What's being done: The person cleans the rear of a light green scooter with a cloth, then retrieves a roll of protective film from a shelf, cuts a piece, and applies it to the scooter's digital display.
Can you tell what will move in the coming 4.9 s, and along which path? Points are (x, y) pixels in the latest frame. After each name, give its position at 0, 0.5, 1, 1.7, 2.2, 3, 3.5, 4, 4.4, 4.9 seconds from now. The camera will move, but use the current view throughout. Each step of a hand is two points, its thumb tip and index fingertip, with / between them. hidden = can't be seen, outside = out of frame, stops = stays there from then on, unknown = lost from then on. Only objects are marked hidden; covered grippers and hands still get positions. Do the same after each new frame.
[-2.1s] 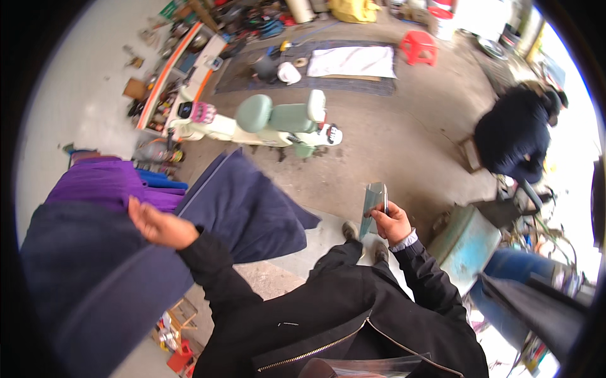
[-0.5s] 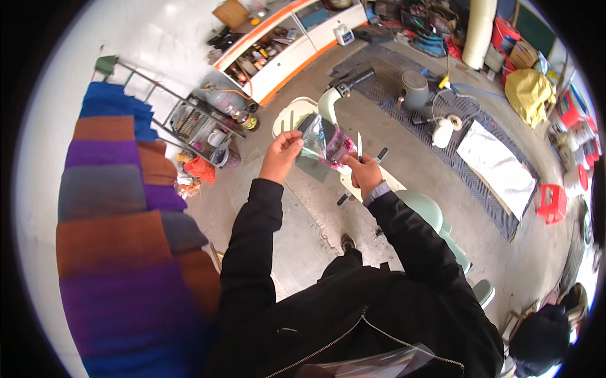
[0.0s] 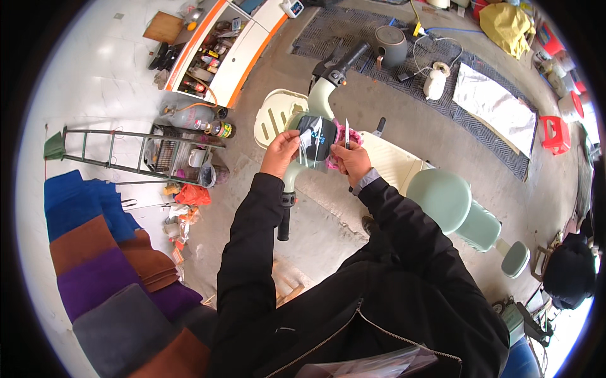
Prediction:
slim utility knife: (347, 135) (342, 140) (342, 140) (342, 143) (342, 143) (344, 145) (344, 144) (344, 144) (346, 145) (342, 156)

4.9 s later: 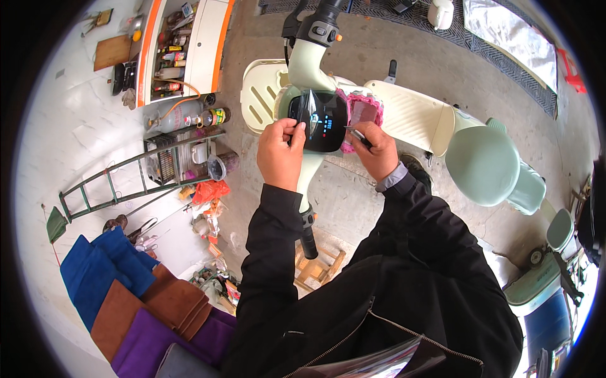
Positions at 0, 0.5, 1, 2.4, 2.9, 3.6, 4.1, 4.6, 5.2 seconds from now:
slim utility knife: (360, 137) (373, 123) (353, 109) (313, 104) (312, 104) (361, 125) (361, 139) (365, 138) (368, 137)
left hand: (303, 127)/(294, 127) (303, 128)/(294, 128) (302, 127)/(292, 125) (309, 135)/(286, 125) (309, 130)/(286, 128) (308, 121)/(287, 125) (299, 119)/(284, 119) (299, 105)/(284, 104) (304, 112)/(284, 116)
right hand: (352, 137)/(355, 133) (349, 130)/(365, 127) (337, 124)/(356, 113) (312, 121)/(329, 104) (308, 118)/(329, 102) (343, 137)/(365, 136) (353, 141)/(366, 140) (357, 142)/(371, 143) (358, 140)/(373, 142)

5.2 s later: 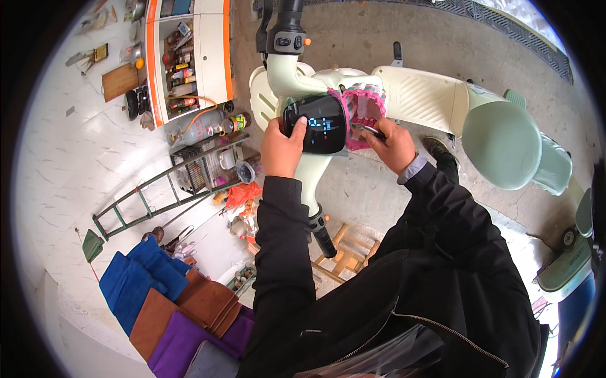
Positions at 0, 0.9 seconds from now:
left hand: (303, 117)/(287, 122) (301, 142)/(290, 128)

